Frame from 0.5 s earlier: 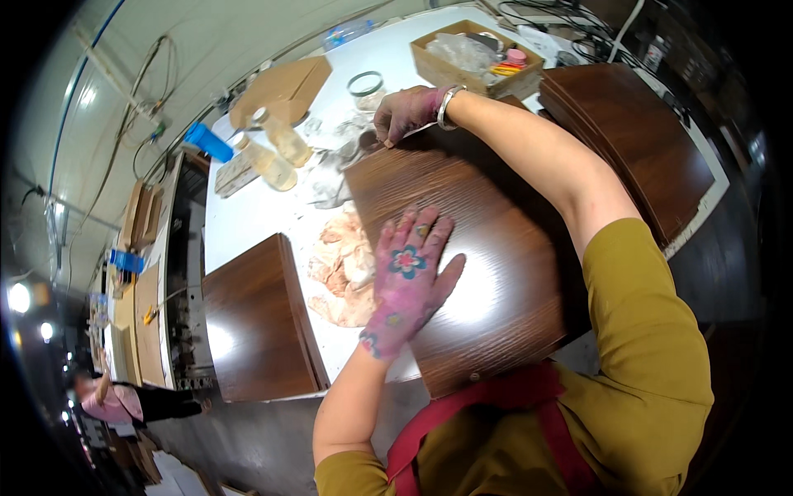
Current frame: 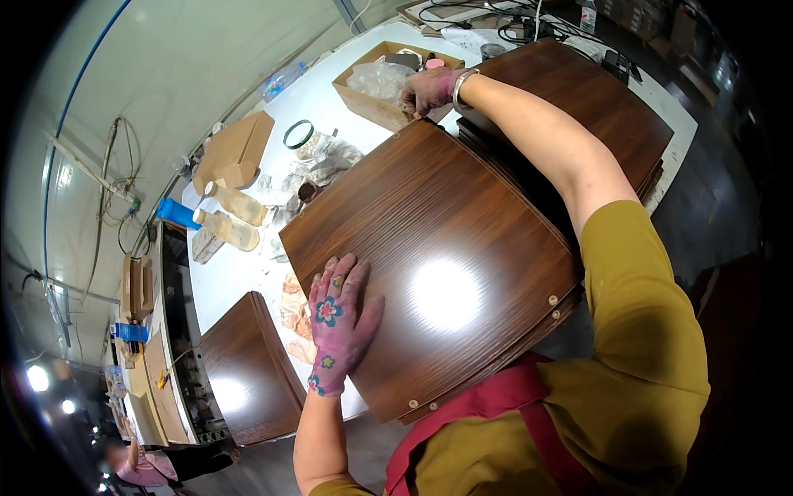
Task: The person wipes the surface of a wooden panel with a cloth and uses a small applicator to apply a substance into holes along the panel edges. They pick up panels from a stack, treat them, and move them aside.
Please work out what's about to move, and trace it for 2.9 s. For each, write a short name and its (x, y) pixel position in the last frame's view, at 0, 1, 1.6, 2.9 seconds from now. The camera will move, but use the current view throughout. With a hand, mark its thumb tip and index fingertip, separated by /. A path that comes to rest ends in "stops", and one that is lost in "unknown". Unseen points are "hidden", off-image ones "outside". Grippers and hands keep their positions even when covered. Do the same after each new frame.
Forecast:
small dark applicator: (413, 114) (463, 134) (592, 298) hidden
left hand: (374, 300)/(363, 264) (370, 296)/(360, 264) (372, 288)/(359, 254) (382, 278)/(370, 245)
right hand: (419, 117)/(413, 111) (472, 156)/(474, 151) (602, 298)/(602, 291) (377, 429)/(365, 425)

